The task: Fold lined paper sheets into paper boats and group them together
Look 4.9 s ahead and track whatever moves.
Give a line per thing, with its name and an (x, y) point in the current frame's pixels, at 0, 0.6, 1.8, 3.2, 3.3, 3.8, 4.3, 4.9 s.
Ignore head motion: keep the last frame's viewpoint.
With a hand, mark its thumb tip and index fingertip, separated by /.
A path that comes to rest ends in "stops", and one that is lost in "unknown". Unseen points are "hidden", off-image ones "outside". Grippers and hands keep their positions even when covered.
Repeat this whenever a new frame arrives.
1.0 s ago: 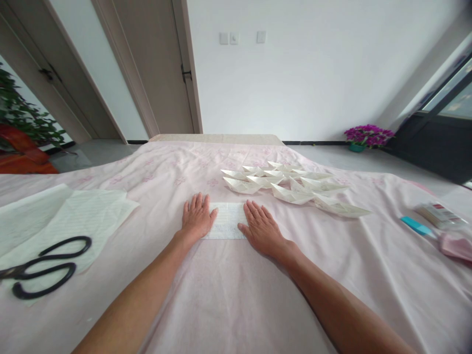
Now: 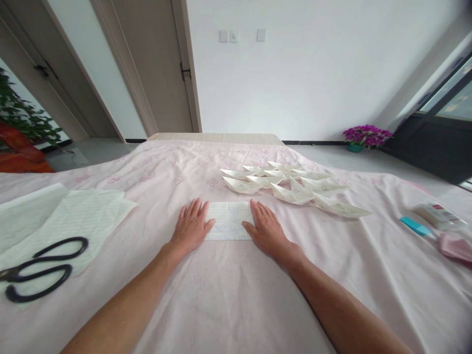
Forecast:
folded lined paper sheet: (228, 220) (225, 223) (218, 222) (219, 224) (220, 222) (224, 228) (218, 217) (224, 214)
left hand: (212, 220)/(207, 203) (205, 218)/(204, 194) (194, 212)/(199, 202) (202, 208)/(203, 207) (202, 208)/(202, 208) (202, 233)/(207, 228) (192, 223)/(193, 214) (210, 227)/(221, 220)
right hand: (247, 223)/(252, 202) (247, 225)/(245, 203) (257, 223)/(253, 199) (246, 223)/(246, 210) (247, 225)/(246, 216) (251, 228)/(247, 232) (246, 226)/(242, 220) (247, 218)/(245, 202)

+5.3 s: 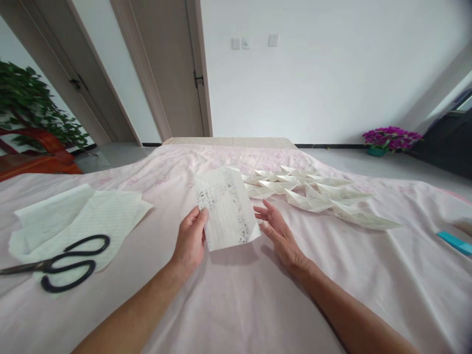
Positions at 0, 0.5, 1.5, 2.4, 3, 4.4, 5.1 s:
folded lined paper sheet: (227, 208) (239, 224) (239, 237) (242, 230) (238, 222) stops
left hand: (208, 210)/(213, 204) (231, 230)/(229, 217) (222, 230)/(228, 224) (224, 237)/(229, 235) (218, 239)/(230, 237) (225, 246)/(232, 242) (233, 249)/(242, 241)
right hand: (265, 221)/(265, 201) (264, 215)/(262, 204) (255, 249)/(244, 235) (261, 241)/(253, 244) (254, 234)/(260, 246) (253, 230)/(248, 231) (250, 234)/(247, 228)

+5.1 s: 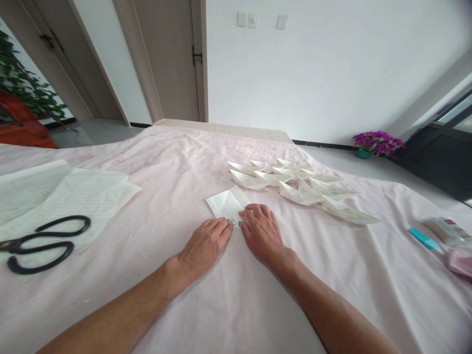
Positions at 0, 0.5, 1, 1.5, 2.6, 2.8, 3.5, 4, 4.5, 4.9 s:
folded lined paper sheet: (231, 208) (233, 208) (235, 222) (234, 227) (222, 244) (221, 245) (221, 245) (222, 247) (225, 247) (229, 242)
left hand: (225, 236)/(234, 228) (222, 238)/(234, 229) (228, 242)/(227, 235) (224, 242)/(227, 238) (213, 230)/(218, 226) (212, 230)/(215, 225) (215, 225)/(221, 221) (217, 232)/(227, 224) (222, 242)/(229, 226) (221, 255)/(232, 234)
right hand: (243, 222)/(241, 216) (256, 218)/(256, 204) (253, 233)/(250, 222) (233, 209)/(236, 193) (242, 225)/(225, 219) (239, 226)/(226, 226) (238, 231)/(226, 229) (239, 239)/(233, 237) (243, 237)/(234, 227) (255, 242)/(247, 237)

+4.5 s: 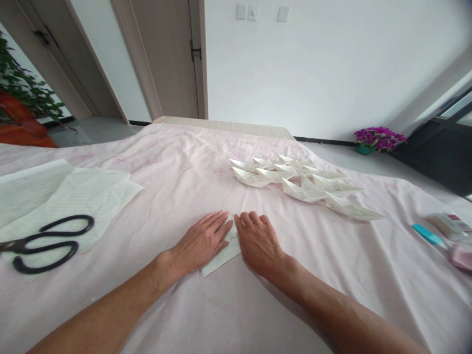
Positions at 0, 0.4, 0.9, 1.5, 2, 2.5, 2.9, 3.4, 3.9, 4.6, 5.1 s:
folded lined paper sheet: (229, 245) (233, 240) (234, 236) (231, 234) (229, 234) (234, 234) (235, 234) (227, 239) (239, 210) (235, 222) (233, 220)
left hand: (226, 240)/(233, 224) (225, 252)/(236, 232) (223, 255)/(234, 232) (218, 234)/(225, 236) (212, 231)/(217, 229) (212, 241)/(235, 236) (222, 239)/(232, 236) (228, 237)/(235, 216) (234, 209)/(230, 205) (222, 230)/(230, 229) (212, 231)/(215, 232)
right hand: (247, 235)/(238, 225) (259, 239)/(251, 234) (257, 240)/(244, 231) (247, 224)/(248, 231) (251, 221)/(251, 226) (252, 220)/(250, 217) (254, 219)/(253, 214) (255, 219)/(256, 208) (245, 231)/(245, 213) (251, 226)/(248, 226) (254, 229)/(255, 233)

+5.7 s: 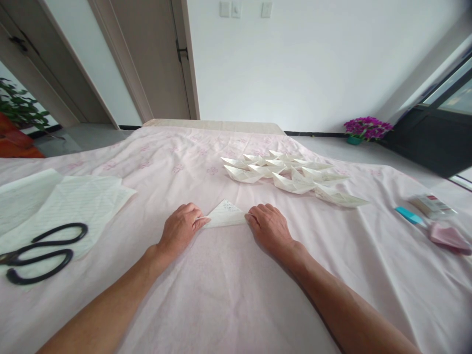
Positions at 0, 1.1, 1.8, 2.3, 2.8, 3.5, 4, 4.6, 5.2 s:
left hand: (207, 219)/(200, 224) (217, 234)/(229, 223) (213, 224)/(215, 212) (217, 215)/(213, 216) (223, 227)/(223, 223) (232, 236)/(242, 224) (232, 233)/(245, 223) (230, 233)/(244, 226) (237, 239)/(246, 230)
right hand: (249, 215)/(253, 222) (238, 232)/(229, 229) (255, 223)/(255, 228) (255, 220)/(252, 213) (250, 224)/(246, 222) (256, 223)/(250, 214) (262, 232)/(251, 225) (253, 226)/(252, 228) (251, 222)/(251, 224)

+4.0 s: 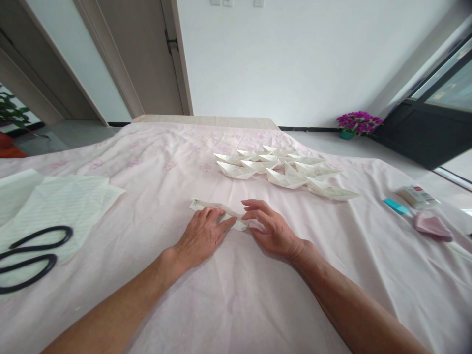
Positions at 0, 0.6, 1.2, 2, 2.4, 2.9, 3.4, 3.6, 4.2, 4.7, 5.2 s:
left hand: (225, 229)/(238, 220) (223, 230)/(238, 222) (230, 236)/(239, 226) (229, 238)/(240, 223) (229, 237)/(238, 224) (230, 237)/(239, 222) (232, 220)/(230, 225) (236, 219)/(238, 214) stops
right hand: (255, 227)/(243, 221) (246, 222)/(245, 224) (244, 219)/(244, 220) (256, 211)/(248, 207) (246, 221)/(240, 217) (243, 229)/(237, 218) (246, 220)/(239, 220) (246, 221)/(240, 221) (251, 222)/(248, 224) (251, 222)/(242, 220) (246, 224)/(239, 218)

